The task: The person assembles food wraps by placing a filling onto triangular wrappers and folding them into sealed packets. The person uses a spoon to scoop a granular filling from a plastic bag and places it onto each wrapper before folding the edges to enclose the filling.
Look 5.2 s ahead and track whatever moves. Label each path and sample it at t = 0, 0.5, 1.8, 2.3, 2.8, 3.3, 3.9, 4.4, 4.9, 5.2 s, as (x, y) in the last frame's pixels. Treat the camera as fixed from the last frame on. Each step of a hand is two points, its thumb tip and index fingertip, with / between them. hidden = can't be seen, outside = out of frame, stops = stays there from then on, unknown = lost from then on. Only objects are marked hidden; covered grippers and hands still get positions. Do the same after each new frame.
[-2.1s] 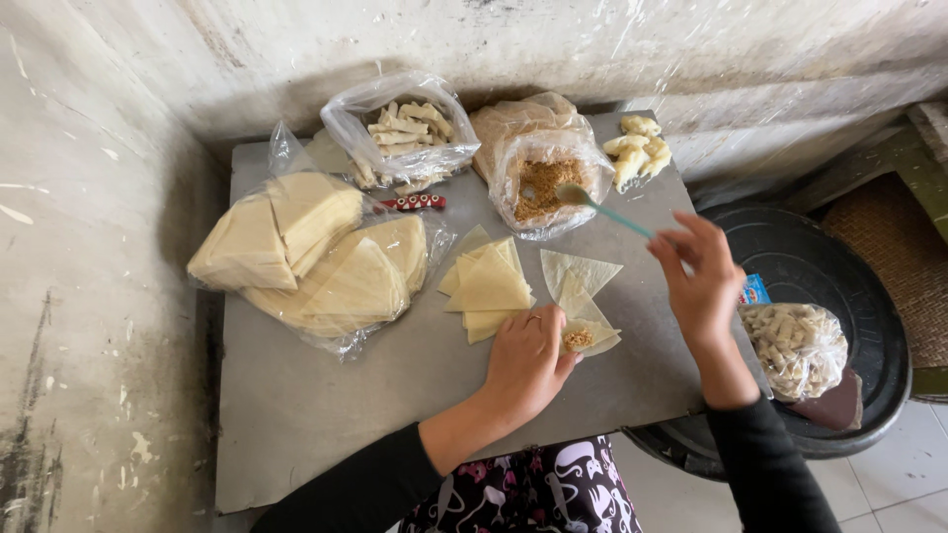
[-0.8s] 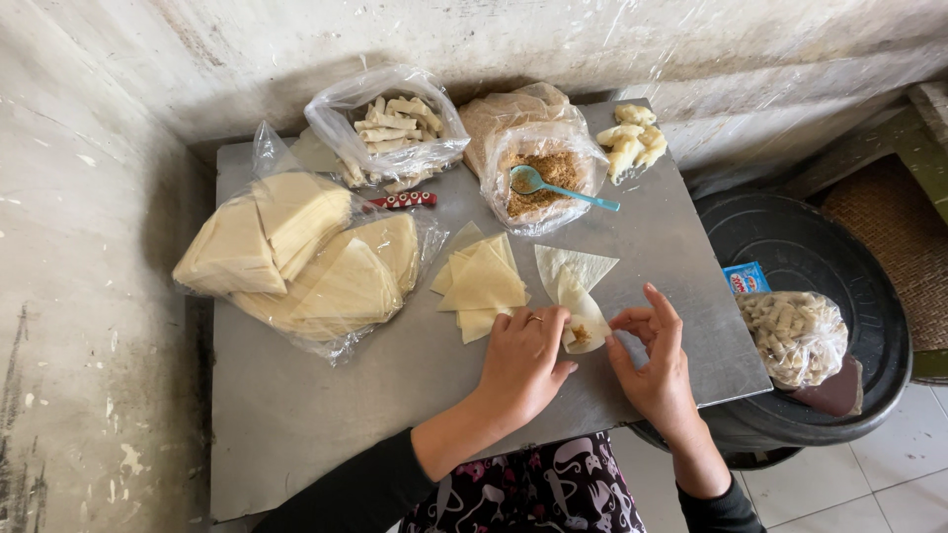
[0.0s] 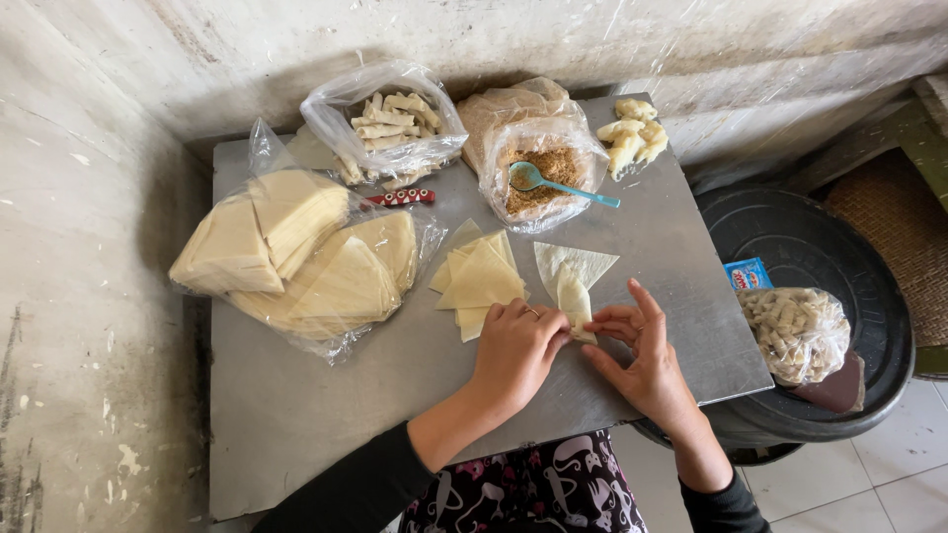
pastry wrapper with filling: (576, 318) (570, 306) (570, 309) (559, 295) (570, 286) (569, 293) (566, 281) (564, 267) (494, 120) hidden
left hand: (566, 336)/(559, 333) (560, 323)/(554, 318) (565, 327)/(556, 321) (547, 300)/(544, 290) (553, 324)/(553, 290) (562, 318)/(566, 300) (570, 334)/(562, 311) (568, 337)/(562, 312) (566, 336)/(564, 314) (555, 311)/(560, 302)
right hand: (593, 347)/(633, 283) (579, 322)/(585, 269) (587, 326)/(588, 269) (587, 317)/(578, 272) (611, 311)/(605, 255) (620, 313)/(615, 261) (615, 305)/(593, 252) (584, 273)/(594, 215) (516, 131)/(549, 72) (540, 192)/(535, 153)

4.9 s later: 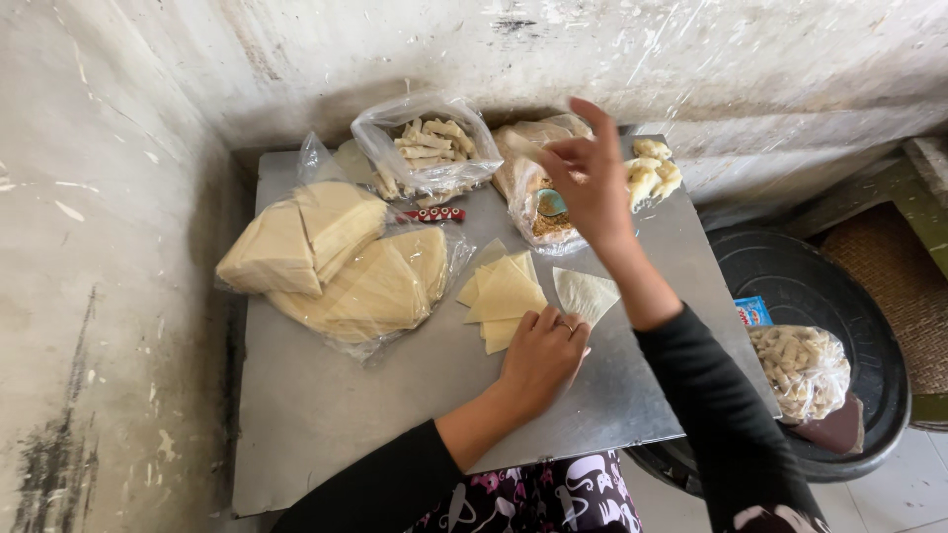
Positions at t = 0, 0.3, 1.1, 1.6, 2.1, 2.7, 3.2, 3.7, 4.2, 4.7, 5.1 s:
translucent triangular sheet: (587, 293) (587, 293) (591, 294) (603, 287) (616, 302) (624, 289) (630, 296) stops
left hand: (583, 351)/(582, 329) (573, 326)/(577, 318) (575, 321)/(574, 311) (574, 286)/(568, 285) (588, 311)/(579, 303) (596, 380)/(580, 301) (597, 394)/(588, 310) (603, 392)/(591, 309) (596, 361)/(577, 290) (507, 252)/(505, 223) (482, 240)/(469, 217)
right hand: (542, 155)/(576, 103) (564, 212)/(560, 176) (629, 328)/(610, 315) (614, 339)/(579, 294) (646, 315)/(641, 292) (627, 287)/(639, 279) (625, 290)/(638, 266) (637, 287)/(651, 261) (647, 281)/(660, 254) (581, 289)/(587, 259) (517, 289)/(514, 252)

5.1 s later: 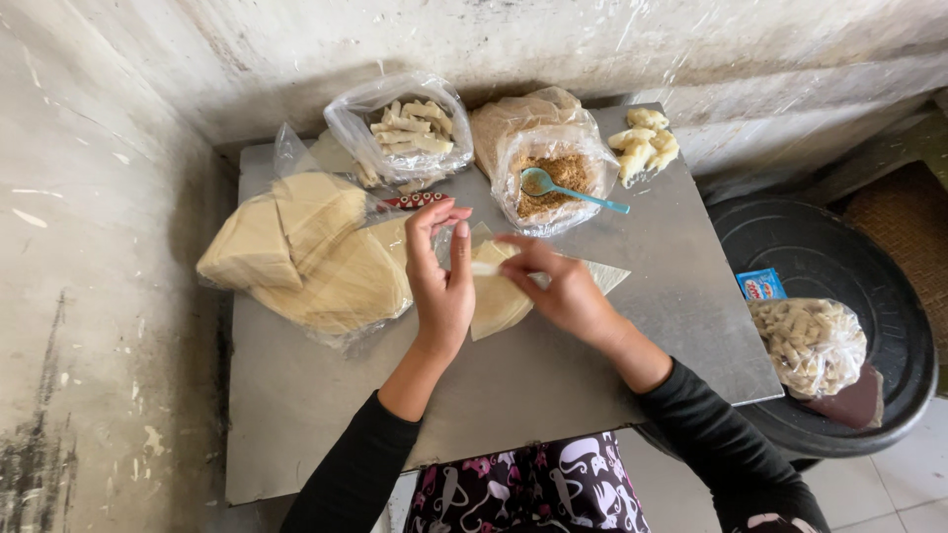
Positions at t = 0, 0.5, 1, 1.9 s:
pale triangular pastry wrapper: (492, 268) (548, 265) (530, 268) (495, 252)
left hand: (465, 226)/(451, 203) (526, 270)/(522, 255) (510, 252)/(519, 246) (471, 233)/(481, 238)
right hand: (507, 276)/(502, 238) (557, 250)/(573, 203) (562, 241)/(563, 209) (536, 306)/(505, 267)

